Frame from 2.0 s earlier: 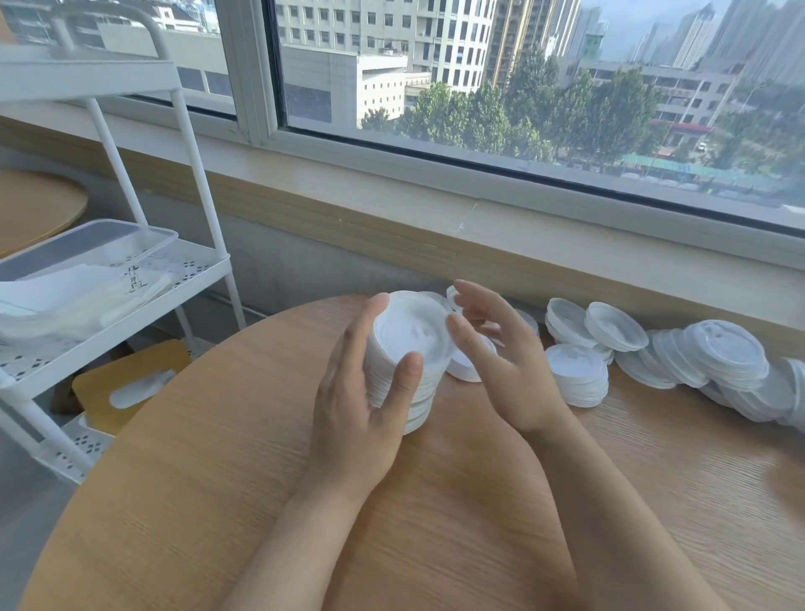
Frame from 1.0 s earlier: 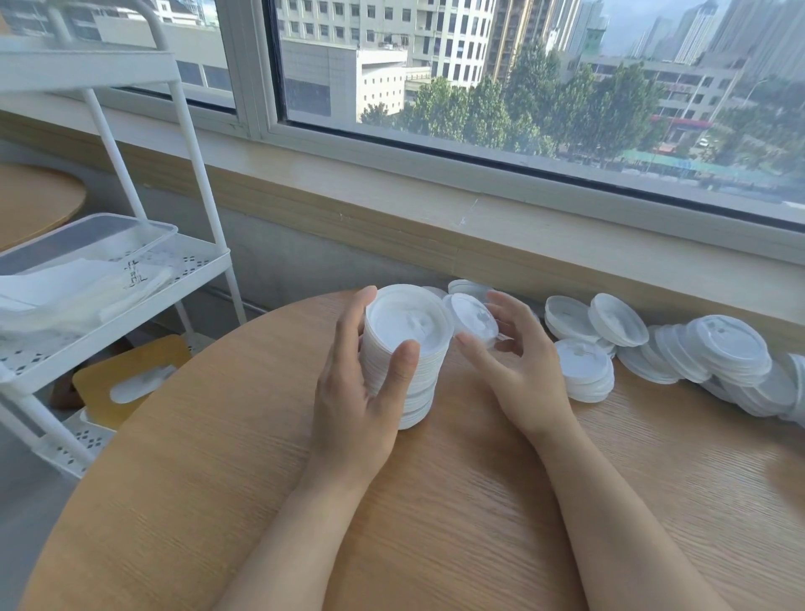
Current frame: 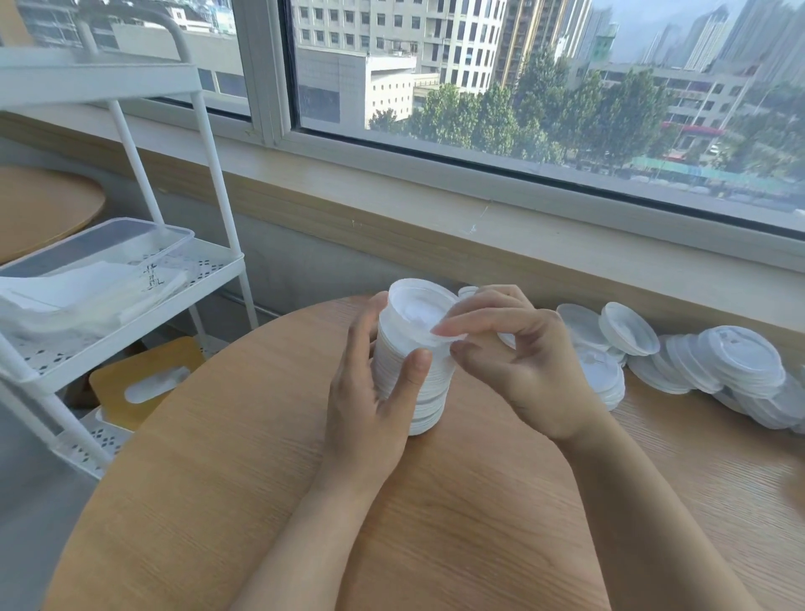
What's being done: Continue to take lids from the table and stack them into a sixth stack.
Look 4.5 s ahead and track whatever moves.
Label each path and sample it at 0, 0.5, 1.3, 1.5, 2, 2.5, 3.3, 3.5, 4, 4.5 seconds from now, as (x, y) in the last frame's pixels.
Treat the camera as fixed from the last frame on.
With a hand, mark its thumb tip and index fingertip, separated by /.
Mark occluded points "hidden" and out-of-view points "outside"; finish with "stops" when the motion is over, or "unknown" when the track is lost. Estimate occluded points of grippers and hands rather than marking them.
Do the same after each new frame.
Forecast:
tall stack of white lids: (413, 365) (417, 359) (416, 358) (392, 349) (378, 341) (394, 348) (416, 358) (434, 366) (439, 374) (439, 363)
small bunch of white lids: (450, 306) (450, 306) (450, 306) (450, 306) (440, 330) (468, 338) (502, 328) (534, 306) (475, 313) (455, 319)
left hand: (423, 345)/(388, 296) (430, 350)/(378, 283) (458, 370)/(400, 301) (433, 353)/(362, 292) (418, 349)/(343, 285) (434, 361)/(364, 288) (460, 374)/(391, 293) (477, 387)/(410, 299) (484, 398)/(426, 308) (481, 393)/(420, 303)
right hand: (455, 352)/(438, 337) (440, 324)/(433, 283) (450, 318)/(439, 291) (462, 345)/(464, 318) (426, 338)/(440, 310) (460, 336)/(471, 316) (513, 313)/(518, 287) (540, 295)/(552, 274) (489, 302)/(475, 258) (435, 304)/(436, 266)

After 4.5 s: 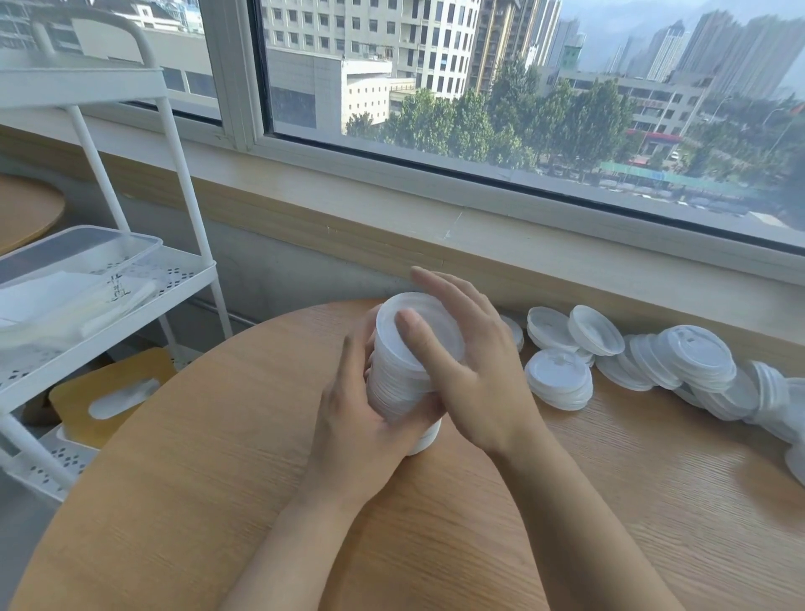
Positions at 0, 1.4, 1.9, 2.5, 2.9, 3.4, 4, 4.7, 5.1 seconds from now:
tall stack of white lids: (413, 370) (581, 499) (717, 559) (729, 481) (748, 483) (722, 459) (730, 460) (720, 454) (738, 460)
white plastic cup lid: hidden outside outside outside outside outside (760, 425) (741, 416) (765, 417)
left hand: (454, 399)/(393, 311) outside/(560, 442) outside/(681, 487) (745, 558)/(711, 422) (804, 578)/(710, 423) (767, 538)/(690, 405) (767, 527)/(676, 375) (738, 522)/(691, 385) (743, 517)/(723, 391)
right hand: (407, 314)/(409, 275) (631, 575)/(669, 486) outside outside outside outside outside/(802, 414) outside (794, 482)/(790, 461)

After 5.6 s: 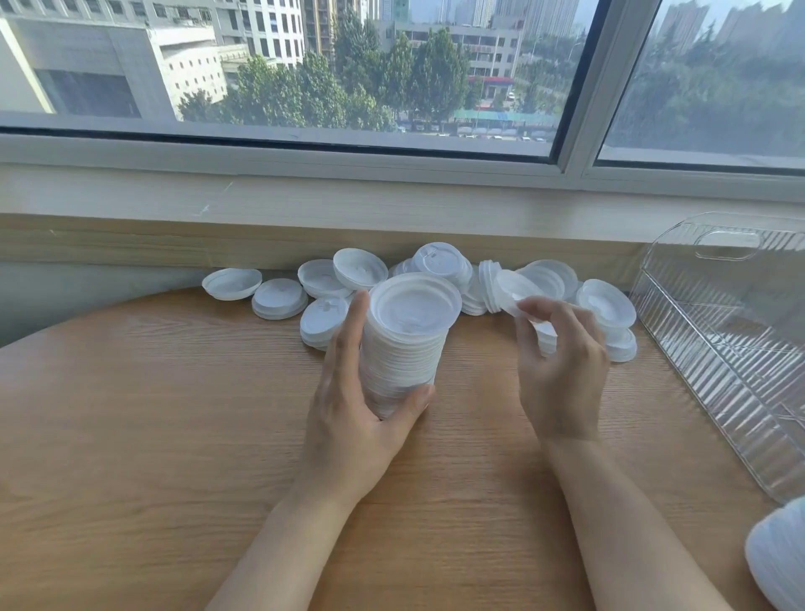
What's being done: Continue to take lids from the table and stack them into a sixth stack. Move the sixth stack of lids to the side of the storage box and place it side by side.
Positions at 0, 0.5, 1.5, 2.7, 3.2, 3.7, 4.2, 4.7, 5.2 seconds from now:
tall stack of white lids: (405, 349) (400, 348) (403, 347) (552, 464) outside outside outside outside outside
white plastic cup lid: (521, 294) (409, 265) (404, 311) hidden hidden hidden hidden hidden hidden
left hand: (428, 390)/(360, 294) (431, 382)/(359, 291) (430, 391)/(356, 291) (607, 567)/(510, 385) outside/(763, 567) outside outside outside outside
right hand: (523, 320)/(520, 310) (446, 309)/(439, 300) (434, 306)/(431, 277) (570, 481)/(600, 396) outside outside outside outside outside

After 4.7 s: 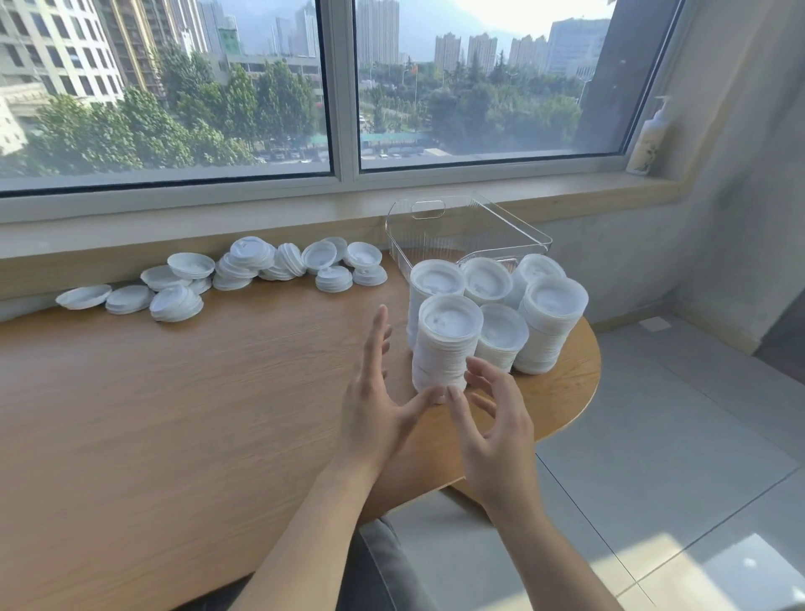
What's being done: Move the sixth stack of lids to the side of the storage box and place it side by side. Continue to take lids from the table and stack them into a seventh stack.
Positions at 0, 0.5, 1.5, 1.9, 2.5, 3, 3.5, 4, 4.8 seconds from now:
small bunch of white lids: hidden hidden hidden hidden (188, 304) (200, 292) (191, 279) (170, 285) (173, 283)
left hand: (451, 387)/(379, 306) (313, 396)/(233, 324) (185, 309)/(126, 267) (188, 302)/(143, 265) (178, 307)/(144, 264) (177, 322)/(150, 297) (183, 319)/(153, 282) stops
right hand: (456, 384)/(467, 362) (318, 401)/(332, 366) (180, 300)/(192, 275) (189, 295)/(195, 275) (195, 293)/(197, 274) (200, 304)/(207, 273) (204, 282)/(211, 255) (182, 291)/(187, 271) (193, 303)/(183, 288)

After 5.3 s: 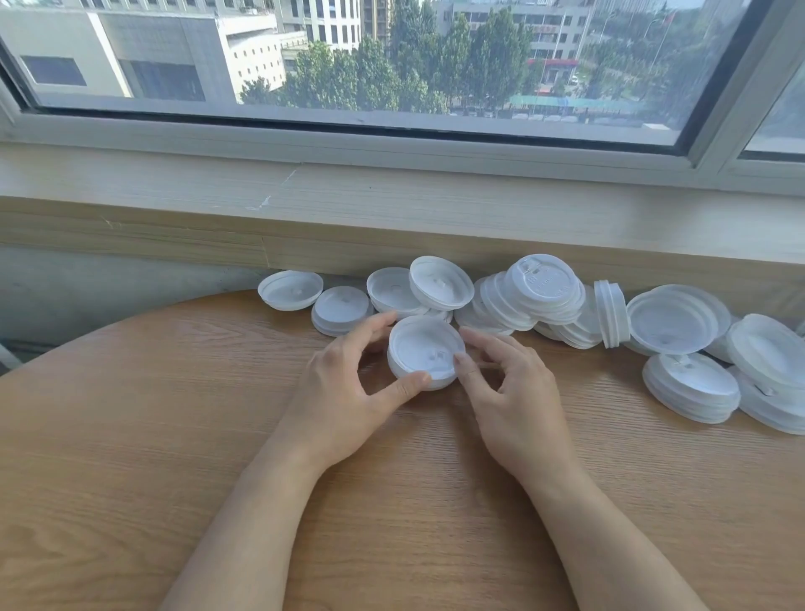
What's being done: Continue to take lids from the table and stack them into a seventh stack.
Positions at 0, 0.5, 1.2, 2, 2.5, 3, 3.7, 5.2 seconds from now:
short stack of white lids: (425, 352) (423, 358) (415, 361) (406, 360) (408, 354) (403, 353) (356, 324) (371, 338)
white plastic cup lid: (441, 282) (441, 282) (440, 282) (417, 323) (410, 346) (403, 346) hidden hidden
white plastic cup lid: (394, 290) (394, 290) (394, 290) (394, 290) (394, 290) (394, 290) (412, 290) (422, 299)
left hand: (427, 378)/(402, 312) (428, 381)/(399, 317) (439, 398)/(399, 319) (427, 386)/(395, 314) (429, 377)/(393, 307) (425, 379)/(391, 313) (379, 349)/(334, 287) (396, 365)/(355, 296)
right hand: (456, 353)/(458, 328) (446, 359)/(450, 332) (462, 333)/(453, 296) (446, 333)/(445, 351) (438, 341)/(437, 320) (430, 351)/(429, 326) (428, 327)/(425, 314) (432, 321)/(430, 329)

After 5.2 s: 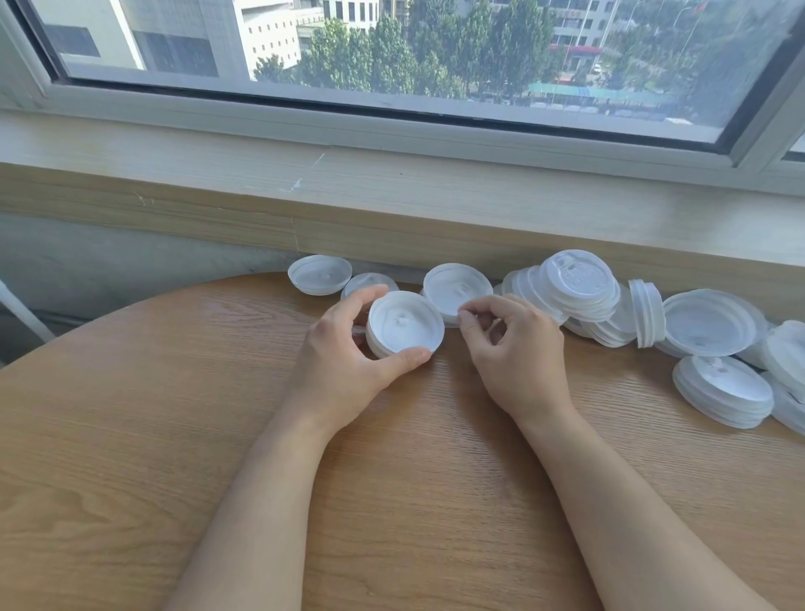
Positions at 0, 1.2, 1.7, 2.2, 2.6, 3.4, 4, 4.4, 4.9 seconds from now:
white plastic cup lid: (457, 290) (447, 289) (444, 288) (474, 266) (456, 260) (402, 320) (404, 322) hidden hidden
white plastic cup lid: hidden hidden hidden (462, 329) (462, 329) (462, 329) (462, 329) (471, 323) (414, 296)
left hand: (429, 355)/(388, 284) (432, 357)/(393, 284) (432, 358)/(395, 286) (434, 357)/(394, 286) (434, 358)/(392, 284) (419, 337)/(392, 279) (432, 358)/(388, 287) (421, 350)/(378, 286) (429, 359)/(395, 288)
right hand: (464, 312)/(461, 320) (490, 299)/(482, 299) (455, 310)/(453, 313) (485, 291)/(480, 297) (478, 293)/(470, 293) (434, 315)/(433, 288) (449, 320)/(448, 297) (453, 351)/(451, 345) (431, 326)/(426, 327)

